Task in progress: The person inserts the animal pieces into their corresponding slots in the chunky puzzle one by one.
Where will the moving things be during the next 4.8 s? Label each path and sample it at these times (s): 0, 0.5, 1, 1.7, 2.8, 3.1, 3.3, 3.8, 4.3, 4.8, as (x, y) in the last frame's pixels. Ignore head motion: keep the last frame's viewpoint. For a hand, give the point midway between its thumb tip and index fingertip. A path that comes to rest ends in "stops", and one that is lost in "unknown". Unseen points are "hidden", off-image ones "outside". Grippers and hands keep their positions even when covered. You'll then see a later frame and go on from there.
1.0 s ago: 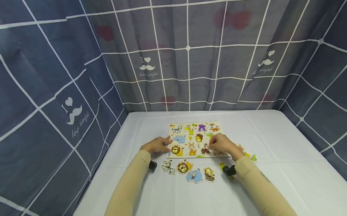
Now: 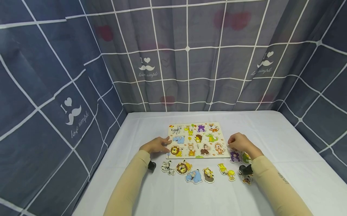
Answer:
orange monkey puzzle piece: (235, 147) (235, 147) (235, 147) (235, 147) (235, 147) (235, 147) (235, 146) (232, 147) (230, 147) (226, 148)
right hand: (229, 147) (234, 147) (234, 149) (236, 150) (237, 149) (237, 149) (236, 149) (234, 149) (230, 149) (226, 149)

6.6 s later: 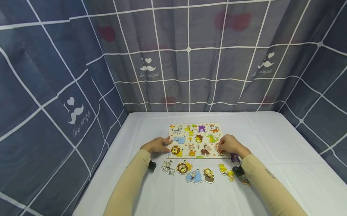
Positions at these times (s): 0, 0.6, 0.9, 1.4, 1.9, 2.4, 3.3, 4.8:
right hand: (219, 150) (219, 151) (219, 150) (219, 151) (219, 153) (224, 153) (232, 159) (244, 178)

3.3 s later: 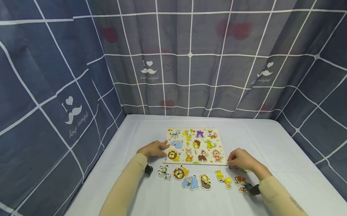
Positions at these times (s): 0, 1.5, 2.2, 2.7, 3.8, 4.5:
right hand: (229, 166) (241, 185) (243, 187) stops

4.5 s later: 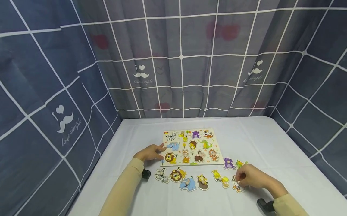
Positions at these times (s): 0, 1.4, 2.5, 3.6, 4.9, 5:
orange tiger puzzle piece: (237, 184) (233, 182) (227, 172) (224, 165) (214, 153) (213, 153)
right hand: (238, 187) (236, 184) (229, 174) (225, 167) (216, 154) (215, 154)

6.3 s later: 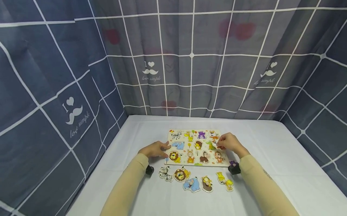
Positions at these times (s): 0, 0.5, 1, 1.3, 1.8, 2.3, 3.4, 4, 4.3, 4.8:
orange tiger puzzle piece: (217, 145) (217, 142) (215, 140) (214, 138) (214, 137) stops
right hand: (218, 146) (217, 142) (216, 141) (215, 140) (215, 139) (214, 138) stops

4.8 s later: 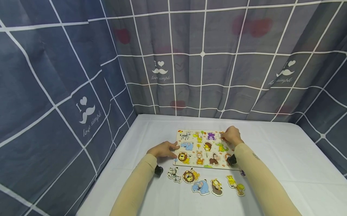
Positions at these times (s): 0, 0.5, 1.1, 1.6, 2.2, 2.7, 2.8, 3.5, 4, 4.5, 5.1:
purple hippo puzzle piece: (243, 173) (243, 173) (243, 173) (243, 173) (243, 173) (243, 173) (243, 173) (243, 173) (248, 172) (248, 170) (240, 164)
right hand: (223, 138) (223, 140) (227, 142) (230, 145) (235, 151) (239, 160) (239, 162) (244, 170) (246, 171) (246, 168) (240, 163)

